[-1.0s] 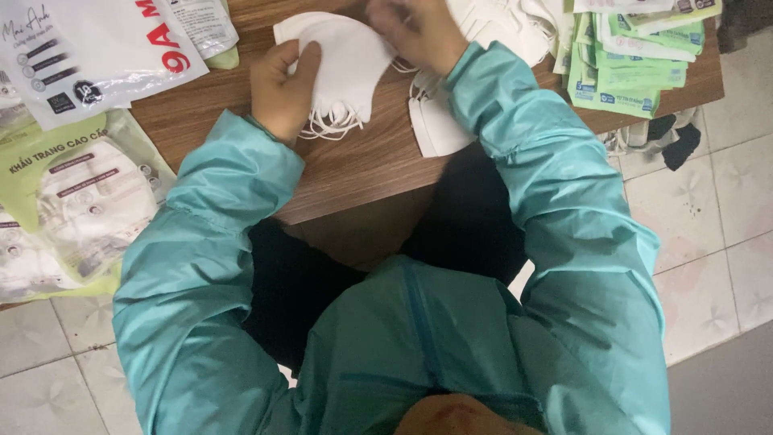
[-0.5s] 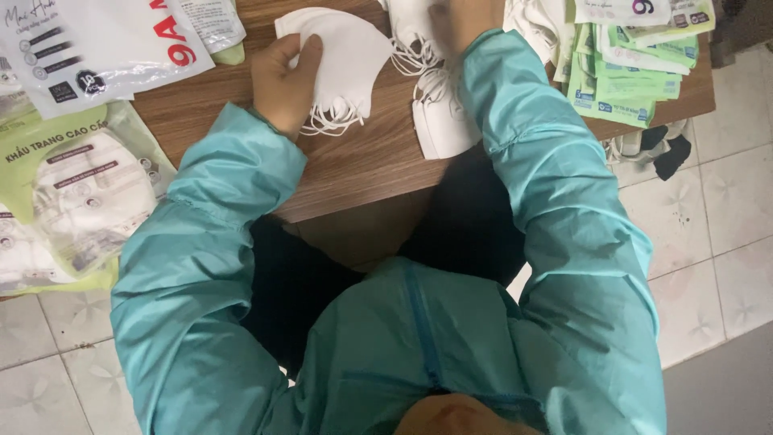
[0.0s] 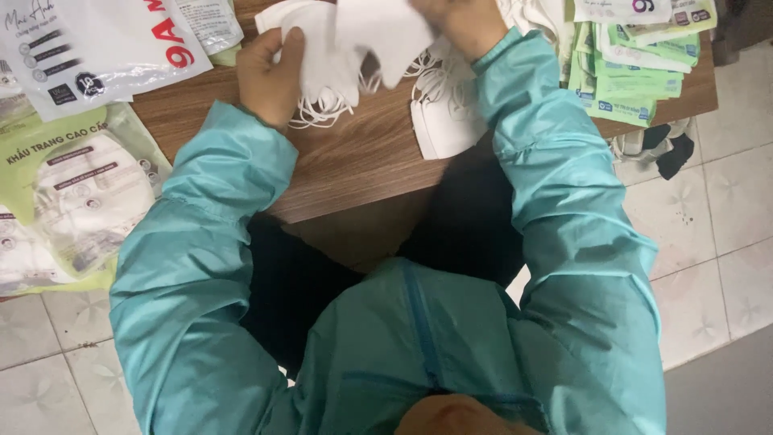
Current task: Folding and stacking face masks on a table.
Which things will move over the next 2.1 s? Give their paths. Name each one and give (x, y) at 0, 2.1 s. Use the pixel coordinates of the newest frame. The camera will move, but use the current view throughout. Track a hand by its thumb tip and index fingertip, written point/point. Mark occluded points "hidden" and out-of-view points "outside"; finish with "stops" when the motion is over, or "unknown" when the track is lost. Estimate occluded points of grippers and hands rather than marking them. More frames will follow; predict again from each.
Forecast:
left hand: (298, 30)/(313, 43) (294, 29)/(293, 64)

